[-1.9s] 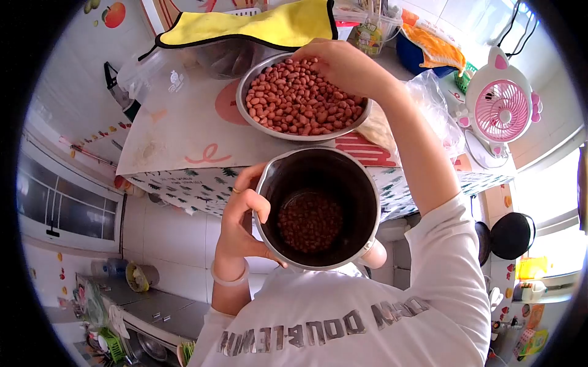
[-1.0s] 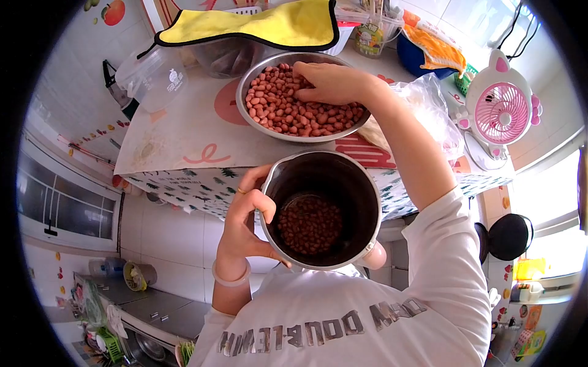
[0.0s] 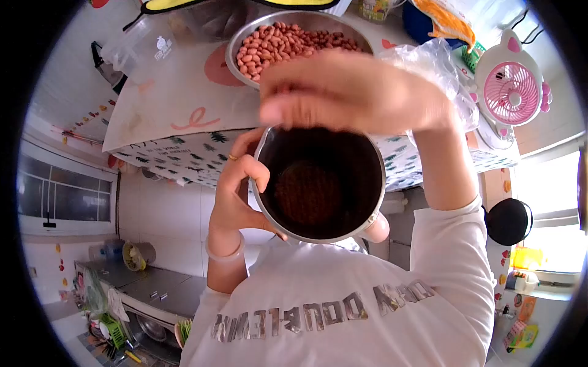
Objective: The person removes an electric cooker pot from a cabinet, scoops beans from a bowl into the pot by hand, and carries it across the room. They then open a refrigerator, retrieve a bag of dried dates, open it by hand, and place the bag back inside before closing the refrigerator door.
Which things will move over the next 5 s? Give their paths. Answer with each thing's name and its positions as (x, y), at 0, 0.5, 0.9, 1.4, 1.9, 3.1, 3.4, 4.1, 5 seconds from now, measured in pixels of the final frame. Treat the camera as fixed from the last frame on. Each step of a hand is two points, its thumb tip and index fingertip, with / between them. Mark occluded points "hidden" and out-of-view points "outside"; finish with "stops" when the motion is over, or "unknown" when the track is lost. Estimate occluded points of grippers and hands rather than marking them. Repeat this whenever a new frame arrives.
steel cooker pot with pink handle: (318, 183) (318, 193) (317, 193) (322, 189) (318, 188) (304, 208) (288, 212) (233, 240) (131, 292)
left hand: (294, 235)/(260, 189) (289, 243)/(264, 200) (287, 243)/(265, 201) (294, 238)/(272, 200) (294, 235)/(270, 198) (277, 255)/(254, 225) (263, 262)/(239, 229) (229, 289)/(196, 265) (155, 300)/(144, 317)
right hand: (266, 117)/(270, 110) (314, 181)/(298, 178) (315, 192)/(300, 185) (285, 206)/(289, 196) (304, 198)/(306, 201) (368, 126)/(368, 118) (347, 157)/(343, 142) (219, 179)/(225, 174) (122, 257)/(133, 256)

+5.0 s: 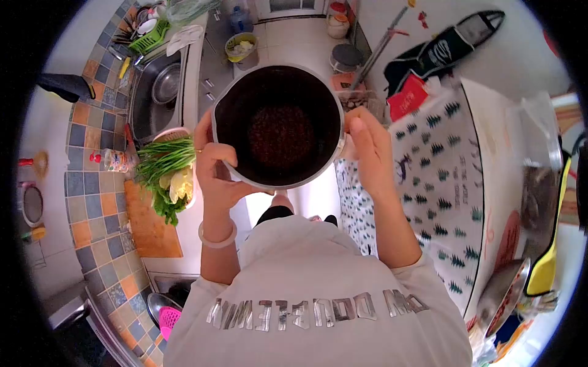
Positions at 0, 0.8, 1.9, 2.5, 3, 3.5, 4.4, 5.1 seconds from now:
steel cooker pot with pink handle: (278, 128) (164, 45) (146, 33) (131, 68) (138, 63) (140, 71) (113, 72) (106, 70)
left hand: (280, 180)/(237, 159) (179, 66)/(149, 60) (161, 44)/(133, 55) (134, 70)/(131, 83) (139, 67)/(140, 80) (138, 79)/(145, 91) (124, 66)/(114, 80) (116, 66)/(104, 82)
right hand: (349, 121)/(342, 132) (184, 30)/(194, 33) (156, 14)/(163, 11) (137, 52)/(141, 49) (141, 49)/(149, 48) (144, 58)/(152, 54) (123, 56)/(126, 56) (116, 54)/(119, 55)

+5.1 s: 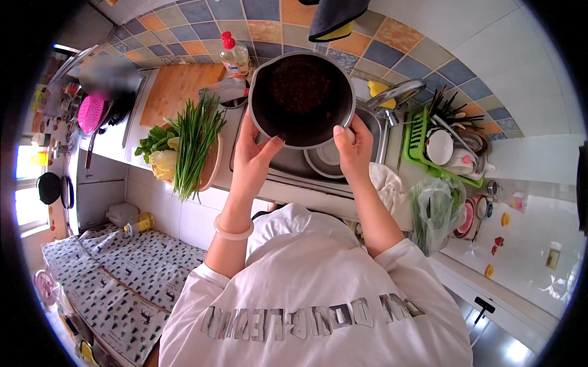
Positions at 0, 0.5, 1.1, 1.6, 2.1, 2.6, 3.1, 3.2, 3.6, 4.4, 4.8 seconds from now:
steel cooker pot with pink handle: (302, 100) (305, 107) (307, 156) (332, 166) (329, 165) (318, 164) (318, 163) (317, 162) (318, 160) (305, 162) (314, 177)
handful of red peanuts: hidden hidden hidden hidden hidden (326, 160) (352, 147) (351, 146) (327, 157) hidden hidden
left hand: (279, 138)/(264, 101) (279, 141)/(266, 108) (296, 182)/(272, 155) (314, 191)/(299, 157) (307, 186)/(296, 153) (305, 183)/(294, 156) (303, 182)/(293, 154) (303, 182)/(294, 154) (306, 180)/(298, 154) (285, 178)/(285, 146) (289, 187)/(297, 155)
right hand: (334, 127)/(337, 130) (337, 133)/(342, 137) (349, 151)/(348, 144) (306, 156)/(305, 141) (287, 162)/(285, 156) (317, 145)/(324, 154) (346, 124)/(351, 139) (347, 123)/(351, 139) (326, 139)/(325, 149) (306, 155)/(302, 146) (324, 176)/(318, 165)

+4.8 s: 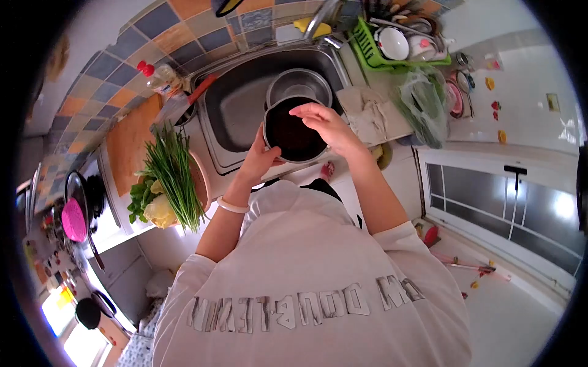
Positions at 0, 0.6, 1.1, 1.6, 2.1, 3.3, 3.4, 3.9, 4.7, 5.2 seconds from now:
steel cooker pot with pink handle: (296, 129) (379, 170) (419, 196) (435, 208) (417, 186) (420, 169) (425, 169) (448, 173) (484, 173) (495, 169)
white door with frosted glass panes: (505, 204) (505, 204) (505, 204) (505, 204) (505, 204) (505, 204) (505, 204) (505, 204) (505, 204) (524, 206)
left hand: (279, 152)/(269, 120) (357, 177)/(359, 139) (403, 201)/(410, 170) (422, 212)/(432, 185) (408, 192)/(407, 168) (409, 172)/(410, 149) (415, 171)/(416, 149) (441, 172)/(442, 156) (479, 178)/(478, 164) (491, 174)/(489, 160)
right hand: (304, 121)/(293, 115) (356, 160)/(354, 157) (391, 180)/(389, 175) (408, 192)/(406, 186) (447, 183)/(446, 181) (437, 180)/(440, 173) (445, 178)/(447, 177) (465, 186)/(467, 187) (506, 188)/(511, 185) (516, 170)/(517, 174)

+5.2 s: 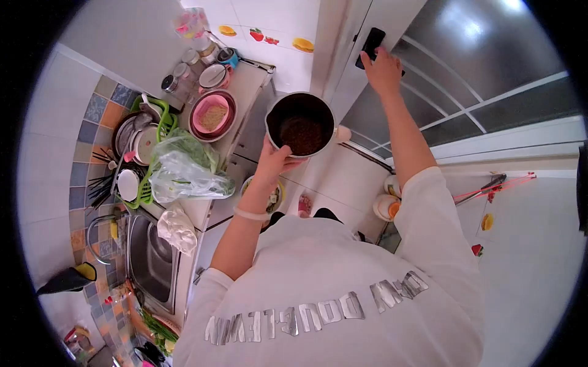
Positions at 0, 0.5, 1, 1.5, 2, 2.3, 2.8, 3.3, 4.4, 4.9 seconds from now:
steel cooker pot with pink handle: (300, 125) (316, 106) (311, 120) (288, 153) (272, 183) (282, 194) (299, 204) (312, 176) (424, 88) (445, 41)
white door with frosted glass panes: (446, 78) (452, 77) (450, 83) (459, 103) (468, 223) stops
left hand: (290, 150)/(279, 128) (306, 127)/(295, 109) (298, 144)/(287, 120) (271, 177)/(267, 148) (254, 203)/(252, 177) (261, 211)/(261, 184) (277, 216)/(282, 190) (289, 188)/(291, 166) (409, 87)/(405, 78) (434, 37)/(430, 32)
right hand: (362, 55)/(378, 51) (363, 50)/(374, 54) (365, 55)/(365, 62) (345, 124)/(354, 112) (310, 168)/(326, 151) (323, 189)/(343, 178) (315, 207)/(331, 194) (335, 189)/(343, 179) (439, 99)/(440, 97) (459, 51)/(458, 51)

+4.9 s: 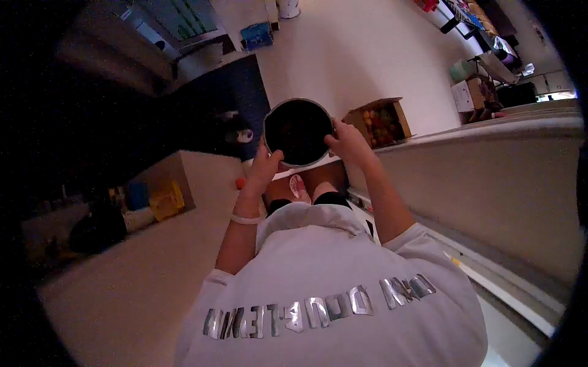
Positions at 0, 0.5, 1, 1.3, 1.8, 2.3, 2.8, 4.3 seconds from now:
steel cooker pot with pink handle: (299, 133) (300, 45) outside outside outside (459, 10) (492, 46) (538, 191)
left hand: (280, 153)/(271, 131) (283, 56)/(281, 49) outside outside outside outside/(453, 5) (488, 37)/(487, 40) (540, 182)/(537, 185)
right hand: (327, 138)/(327, 127) (323, 46)/(322, 42) outside outside outside (465, 19)/(469, 25) (495, 51)/(499, 59) (538, 190)/(537, 200)

